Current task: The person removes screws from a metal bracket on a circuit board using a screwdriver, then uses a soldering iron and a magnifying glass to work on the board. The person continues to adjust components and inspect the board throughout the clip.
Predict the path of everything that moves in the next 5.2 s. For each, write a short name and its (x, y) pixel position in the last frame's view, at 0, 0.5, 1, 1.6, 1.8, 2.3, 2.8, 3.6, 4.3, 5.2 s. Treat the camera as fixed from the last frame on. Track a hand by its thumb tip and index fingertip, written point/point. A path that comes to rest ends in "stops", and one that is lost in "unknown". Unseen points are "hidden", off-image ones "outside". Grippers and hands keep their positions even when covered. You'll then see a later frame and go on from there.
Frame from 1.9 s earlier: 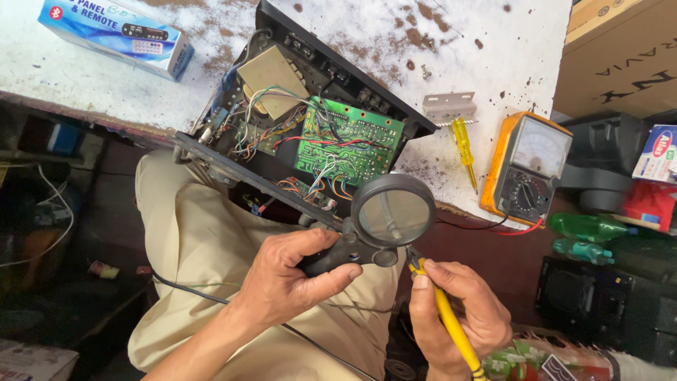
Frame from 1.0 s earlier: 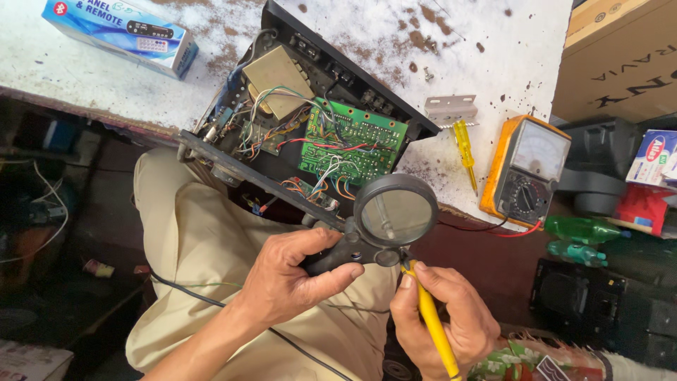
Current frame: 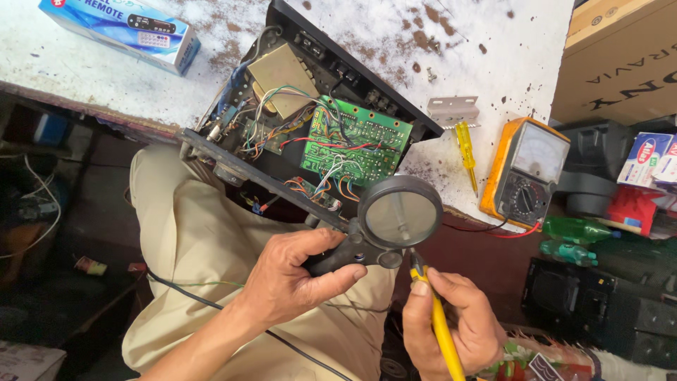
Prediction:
black magnifying glass: (380, 230) (378, 230) (380, 232) (378, 232) (378, 232) (378, 230) (378, 230) (377, 229) (323, 221) (9, 25)
yellow soldering iron: (426, 288) (440, 289) (440, 292) (428, 286) (427, 285) (424, 276) (424, 275) (424, 278) (474, 254) (489, 266)
left hand: (358, 275)/(348, 246) (356, 273)/(346, 246) (358, 274)/(345, 248) (359, 274)/(347, 252) (358, 275)/(347, 250) (359, 274)/(348, 249) (359, 274)/(348, 250) (356, 273)/(345, 250) (299, 266)/(292, 246) (275, 125)/(274, 102)
right hand: (420, 280)/(434, 274) (438, 282)/(450, 277) (443, 288)/(452, 286) (431, 285)/(438, 280) (431, 284)/(438, 279) (428, 275)/(433, 269) (428, 275)/(433, 268) (431, 280)/(436, 274) (474, 280)/(482, 247) (486, 298)/(474, 264)

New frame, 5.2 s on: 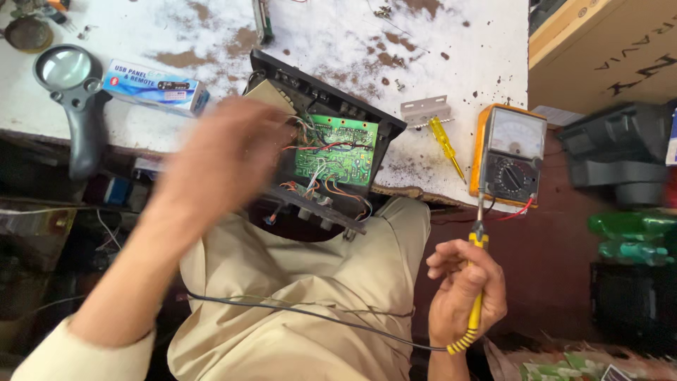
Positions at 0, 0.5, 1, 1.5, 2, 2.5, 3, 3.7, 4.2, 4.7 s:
yellow soldering iron: (479, 243) (487, 252) (480, 245) (456, 232) (447, 230) (410, 205) (411, 168) (434, 177) hidden hidden
green circuit board: (335, 150) (358, 176) (348, 149) (318, 150) (311, 149) (320, 144) (359, 158) stops
left hand: (265, 140)/(263, 122) (379, 149)/(348, 121) (367, 137)/(360, 112) (287, 145)/(317, 114) (258, 150)/(303, 118) (308, 143)/(324, 122) (385, 130)/(367, 118) (391, 132)/(362, 109) (388, 133)/(357, 112) (388, 133)/(355, 114)
right hand: (479, 273)/(467, 245) (482, 275)/(470, 254) (473, 271)/(460, 251) (450, 259)/(437, 242) (440, 257)/(428, 239) (363, 227)/(389, 203) (375, 184)/(392, 167) (425, 187)/(433, 166) (644, 338)/(585, 340) unknown

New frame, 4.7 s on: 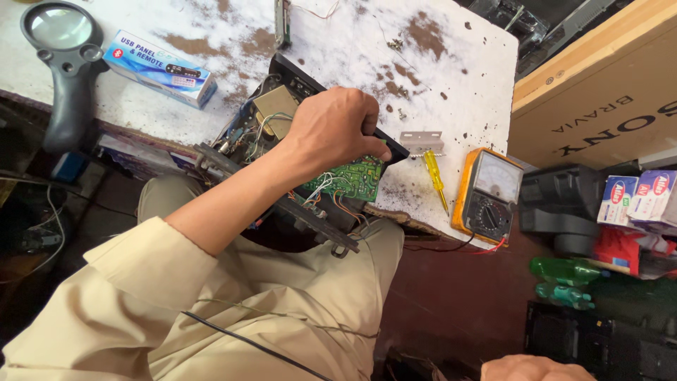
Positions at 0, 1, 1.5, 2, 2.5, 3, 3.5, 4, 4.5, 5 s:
yellow soldering iron: hidden (428, 268) (425, 267) (433, 269) (430, 280) (415, 269) (418, 270) (418, 274) (413, 276) (425, 279)

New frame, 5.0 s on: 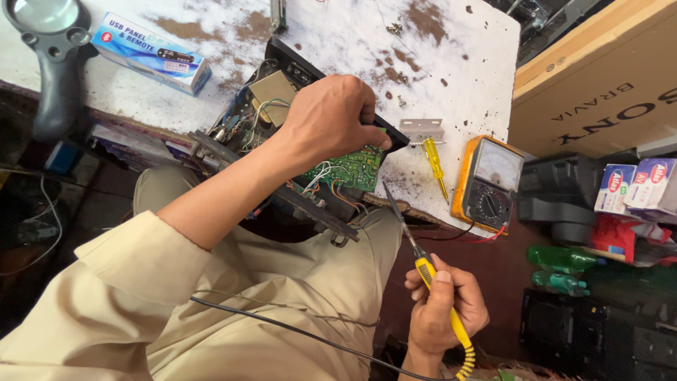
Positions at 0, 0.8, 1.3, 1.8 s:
yellow soldering iron: (424, 268) (417, 268) (418, 266) (442, 247)
right hand: (443, 272)/(435, 260) (436, 271)/(427, 260) (439, 269)/(429, 259) (457, 267)/(460, 240)

